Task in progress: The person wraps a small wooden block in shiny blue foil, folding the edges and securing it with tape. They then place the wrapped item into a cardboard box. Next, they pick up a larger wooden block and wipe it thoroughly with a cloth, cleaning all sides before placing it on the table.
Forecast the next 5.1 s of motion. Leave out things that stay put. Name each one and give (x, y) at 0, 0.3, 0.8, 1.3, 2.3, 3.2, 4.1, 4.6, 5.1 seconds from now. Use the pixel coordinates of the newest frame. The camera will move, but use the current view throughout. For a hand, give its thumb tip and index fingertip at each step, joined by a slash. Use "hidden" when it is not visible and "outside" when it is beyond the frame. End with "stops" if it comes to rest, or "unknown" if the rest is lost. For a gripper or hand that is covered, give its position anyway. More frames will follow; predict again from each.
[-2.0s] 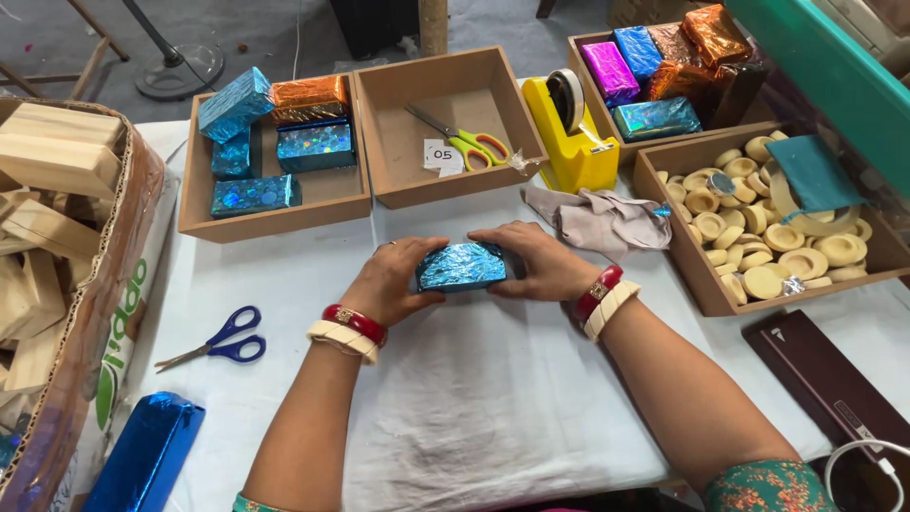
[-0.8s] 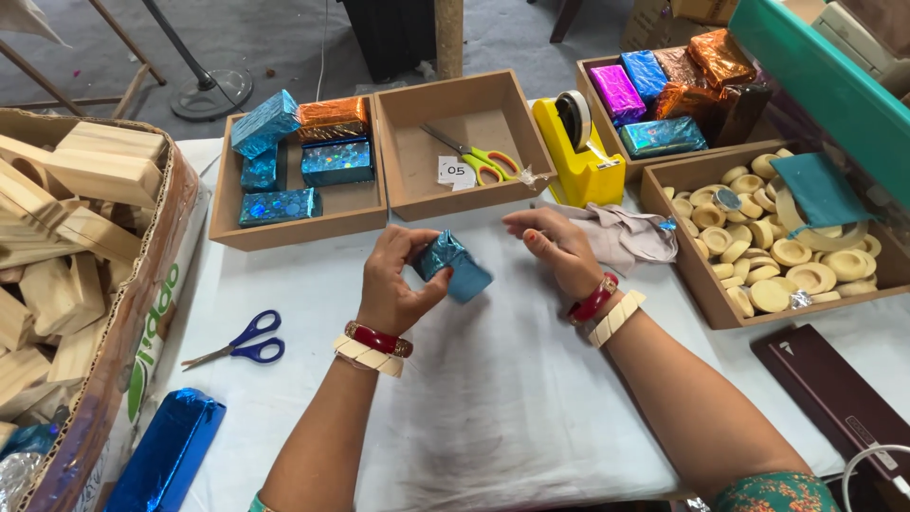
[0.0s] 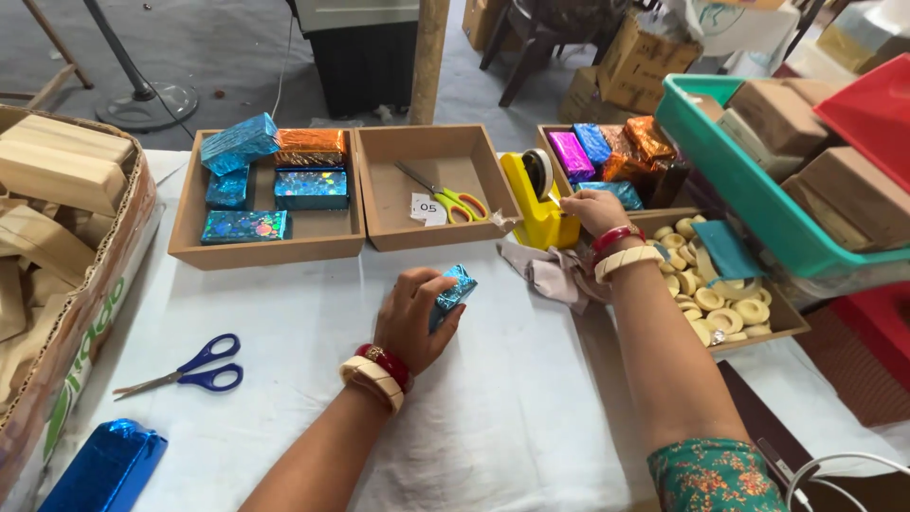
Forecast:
light-blue foil-wrapped block: (451, 292) (449, 290) (448, 289) (458, 287) (456, 324) (461, 327) (453, 328) (443, 306) (454, 294)
left hand: (459, 308)/(448, 281) (456, 306)/(444, 282) (460, 306)/(453, 286) (460, 295)/(449, 277) (454, 302)/(453, 285) (452, 294)/(457, 269) (436, 285)/(462, 274) (403, 278)/(405, 265) (448, 334)/(433, 267)
right hand: (564, 198)/(566, 204) (576, 194)/(575, 199) (573, 220)/(573, 231) (536, 246)/(535, 250) (479, 299)/(496, 285) (482, 306)/(467, 271) (496, 298)/(459, 273) (476, 281)/(461, 283) (497, 305)/(468, 254)

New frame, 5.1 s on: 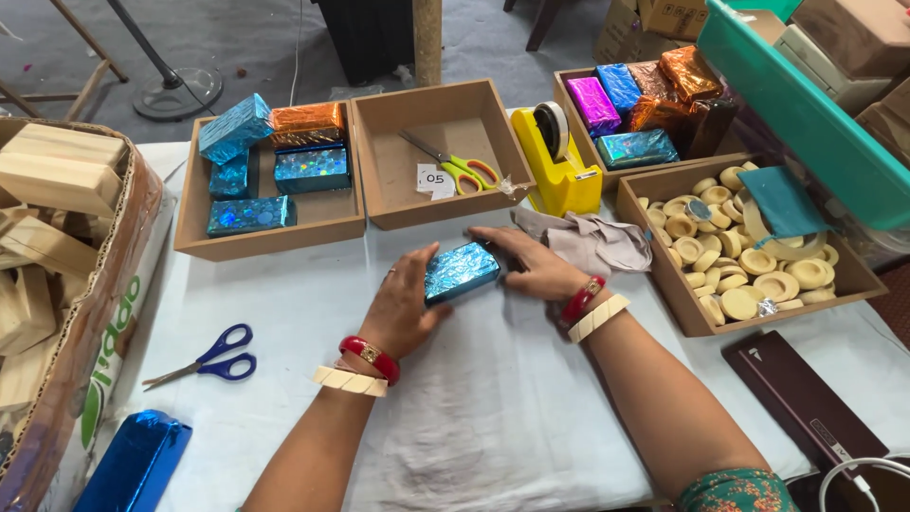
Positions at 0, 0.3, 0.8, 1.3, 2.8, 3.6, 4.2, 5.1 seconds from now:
light-blue foil-wrapped block: (459, 272) (456, 266) (450, 264) (301, 179) (281, 198) (336, 203) (316, 196) (316, 196)
left hand: (455, 314)/(433, 245) (441, 301)/(431, 240) (454, 290)/(423, 248) (305, 210)/(267, 163) (277, 198)/(276, 174) (335, 219)/(336, 178) (301, 203)/(292, 179) outside
right hand: (507, 281)/(471, 228) (496, 284)/(473, 224) (502, 253)/(486, 212) (496, 257)/(480, 237) (498, 247)/(487, 232) (500, 240)/(488, 233) (500, 243)/(489, 235) (493, 239)/(481, 231)

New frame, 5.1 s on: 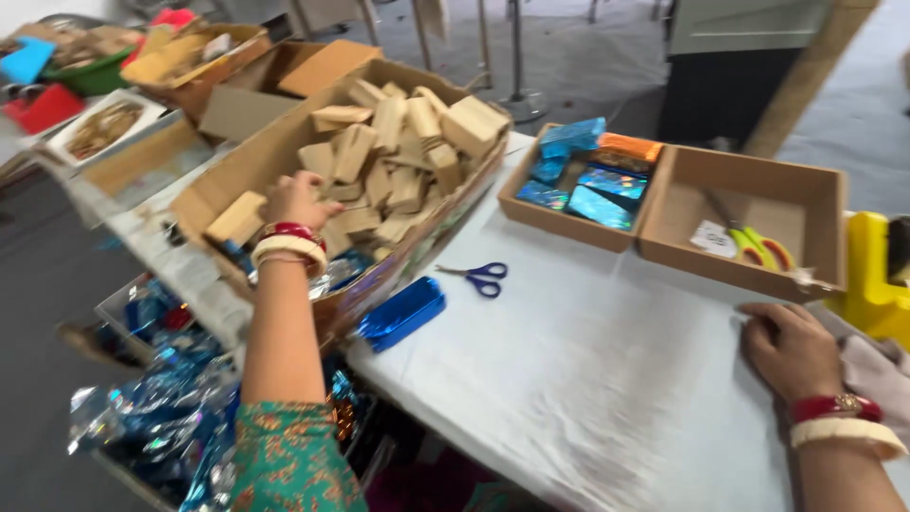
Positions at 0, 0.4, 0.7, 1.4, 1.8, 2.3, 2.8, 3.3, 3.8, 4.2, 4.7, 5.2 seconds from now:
wooden block with two holes and swivel lid: (318, 226) (318, 226) (314, 219) (344, 220) (615, 267) (669, 328) (657, 322) (652, 312) (658, 321) (637, 314) (645, 292) (643, 302)
pale pink cloth: (874, 363) (874, 363) (874, 363) (874, 363) (874, 363) (874, 363) (805, 321) (659, 285) (721, 297) (643, 302) (653, 312) (698, 335)
left hand: (341, 210)/(316, 183) (350, 252)/(336, 231) (325, 219)/(316, 197) (349, 225)/(327, 206) (601, 253)/(596, 223) (660, 340)/(666, 277) (685, 365)/(662, 282) (665, 354)/(657, 280) (652, 353)/(656, 292) (649, 351)/(650, 268) (646, 327)/(674, 280) (647, 341)/(670, 280)
right hand: (754, 320)/(744, 306) (743, 318)/(740, 307) (752, 324)/(747, 314) (743, 324)/(738, 308) (727, 322)/(722, 303) (699, 339)/(682, 303) (826, 331)/(842, 325) (684, 310)/(684, 281) (755, 311)/(761, 290) (674, 329)/(668, 311) (678, 328)/(669, 301) (703, 333)/(691, 316)

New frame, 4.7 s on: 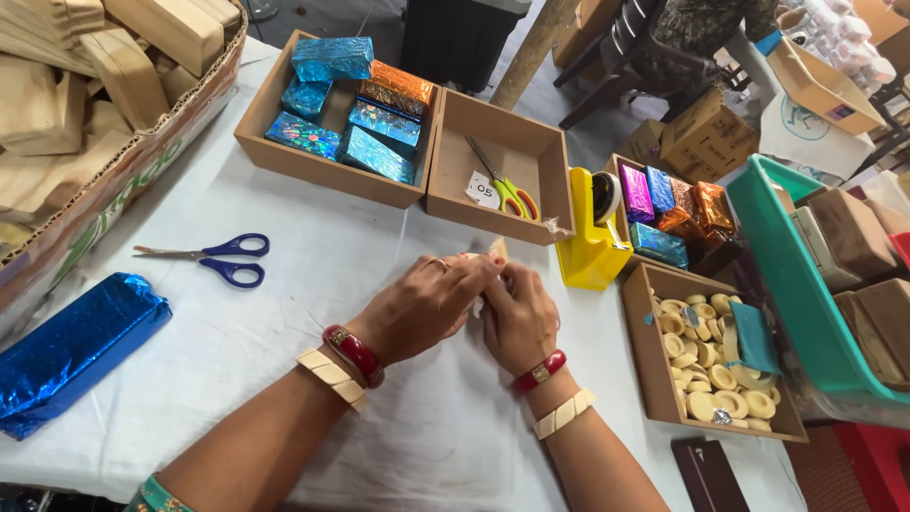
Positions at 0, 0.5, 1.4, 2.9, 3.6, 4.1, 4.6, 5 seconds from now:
wooden block with two holes and swivel lid: (481, 280) (474, 289) (494, 281) (483, 289) (484, 287) (470, 313) (460, 309) (472, 306)
pale pink cloth: (479, 296) (514, 310) hidden (537, 254) (560, 253) (481, 275) (461, 285) (528, 249)
left hand: (462, 307)/(495, 260) (461, 320)/(485, 258) (482, 309)/(514, 284) (465, 318)/(456, 237) (478, 302)/(473, 269) (448, 270)/(487, 295) (430, 263)/(476, 271) (435, 264)/(484, 298)
right hand: (485, 301)/(477, 276) (504, 302)/(491, 286) (477, 328)/(469, 308) (537, 279)/(526, 257) (565, 264)/(560, 254) (498, 289)/(495, 265) (469, 311)/(459, 280) (543, 271)/(538, 252)

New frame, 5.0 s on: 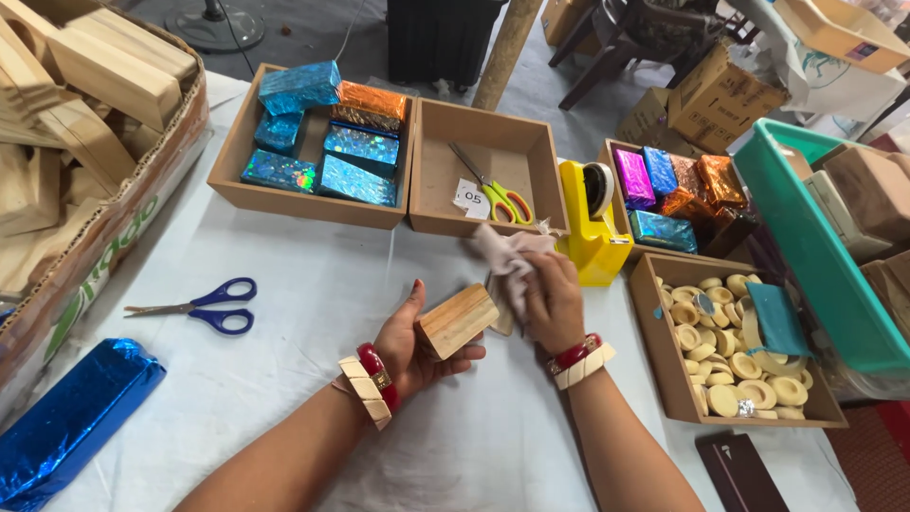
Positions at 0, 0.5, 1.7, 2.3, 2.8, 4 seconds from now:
wooden block with two holes and swivel lid: (458, 320) (456, 320) (462, 300) (449, 309) (463, 287) (452, 328)
pale pink cloth: (509, 256) (515, 258) (474, 291) (494, 304) (475, 297) (464, 287)
left hand: (413, 281)/(472, 310) (431, 290)/(467, 305) (463, 345)/(462, 280) (448, 326)/(442, 265) (461, 315)/(491, 291) (459, 361)/(449, 279)
right hand: (530, 275)/(523, 256) (541, 276)/(532, 257) (466, 333)/(472, 310) (520, 318)/(495, 300) (449, 354)/(442, 323) (483, 304)/(470, 276)

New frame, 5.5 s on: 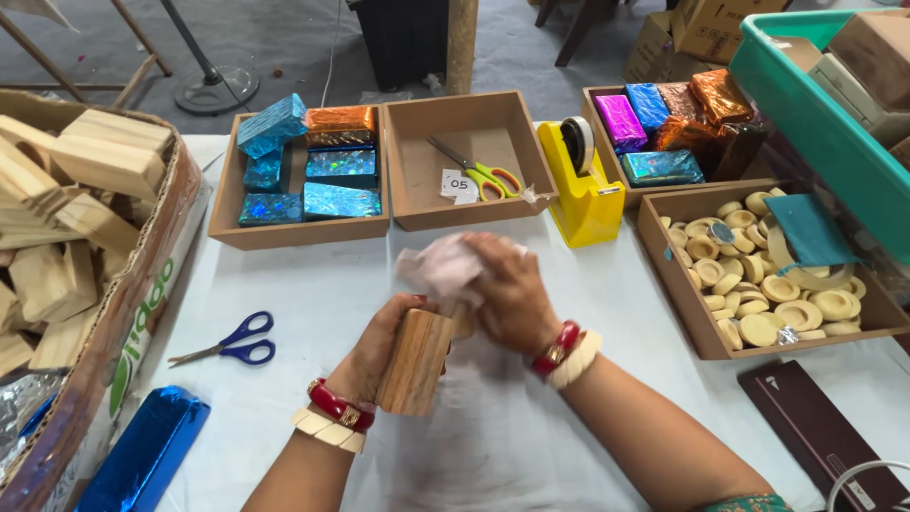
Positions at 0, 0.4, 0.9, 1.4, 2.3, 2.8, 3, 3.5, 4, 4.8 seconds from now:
wooden block with two holes and swivel lid: (417, 360) (404, 342) (408, 344) (422, 311) (424, 293) (429, 295) (431, 295) (453, 283) (427, 298) (436, 301)
pale pink cloth: (444, 267) (436, 270) (464, 233) (515, 235) (444, 266) (483, 298) (436, 290) (451, 320) (434, 270) (475, 289)
left hand: (408, 294)/(447, 315) (386, 275)/(423, 293) (385, 277)/(441, 296) (446, 300)/(426, 254) (429, 334)/(412, 279) (432, 324)/(419, 275) (450, 316)/(409, 254) (433, 304)/(436, 257) (447, 314)/(399, 244) (445, 328)/(428, 275)
right hand: (473, 289)/(455, 273) (482, 290)/(464, 265) (505, 275)/(483, 241) (541, 257)/(522, 230) (454, 305)/(435, 284) (476, 305)/(458, 289) (458, 319)/(437, 304) (457, 329)/(440, 316) (468, 308)/(439, 282) (507, 302)/(486, 294)

